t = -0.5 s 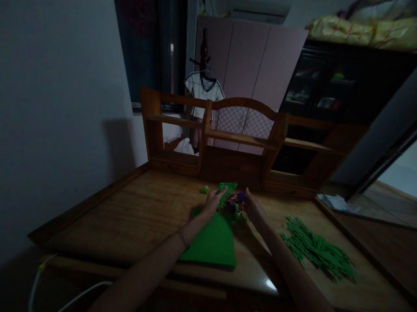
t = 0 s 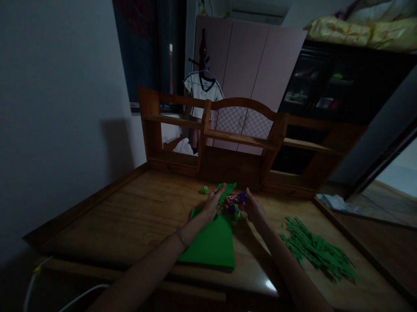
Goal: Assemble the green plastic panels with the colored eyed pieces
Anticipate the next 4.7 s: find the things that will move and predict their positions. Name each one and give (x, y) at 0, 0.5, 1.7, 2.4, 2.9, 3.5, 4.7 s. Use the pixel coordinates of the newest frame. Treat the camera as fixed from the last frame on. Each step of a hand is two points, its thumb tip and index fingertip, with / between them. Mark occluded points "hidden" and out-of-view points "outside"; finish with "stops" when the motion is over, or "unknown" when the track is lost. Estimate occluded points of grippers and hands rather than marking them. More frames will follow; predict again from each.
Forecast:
green sheet with punched edges: (226, 190) hidden (223, 185) (226, 187) (230, 190) (230, 191) (233, 199)
purple eyed craft punch: (242, 198) (250, 192) hidden (246, 193) (239, 196) (237, 196) (237, 204)
right hand: (248, 190)/(240, 197) (250, 193)/(250, 188) (228, 209)/(231, 204) (244, 195)/(246, 193) (238, 201)/(238, 194) (238, 201)/(239, 194) (239, 199)/(236, 204)

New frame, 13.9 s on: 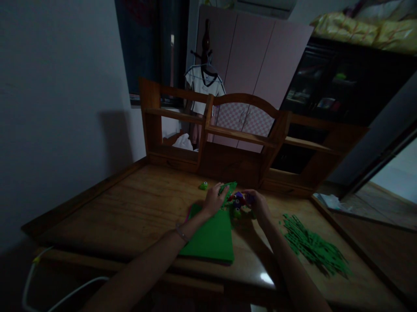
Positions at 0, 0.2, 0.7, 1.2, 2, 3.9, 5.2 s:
green sheet with punched edges: (229, 189) (230, 190) (233, 198) (238, 192) (234, 196) (234, 188) (231, 195)
purple eyed craft punch: (250, 199) (249, 200) (249, 199) (249, 201) (250, 200) (262, 195) (245, 200)
left hand: (228, 187)/(228, 186) (230, 188)/(230, 189) (232, 190)/(235, 193) (234, 195)/(238, 197) (235, 200)/(234, 200) (229, 187)/(229, 196) (230, 190)/(229, 190)
right hand: (251, 192)/(244, 193) (245, 193)/(241, 194) (240, 196)/(240, 196) (247, 192)/(245, 193) (241, 195)/(239, 195) (255, 188)/(253, 194) (246, 194)/(243, 195)

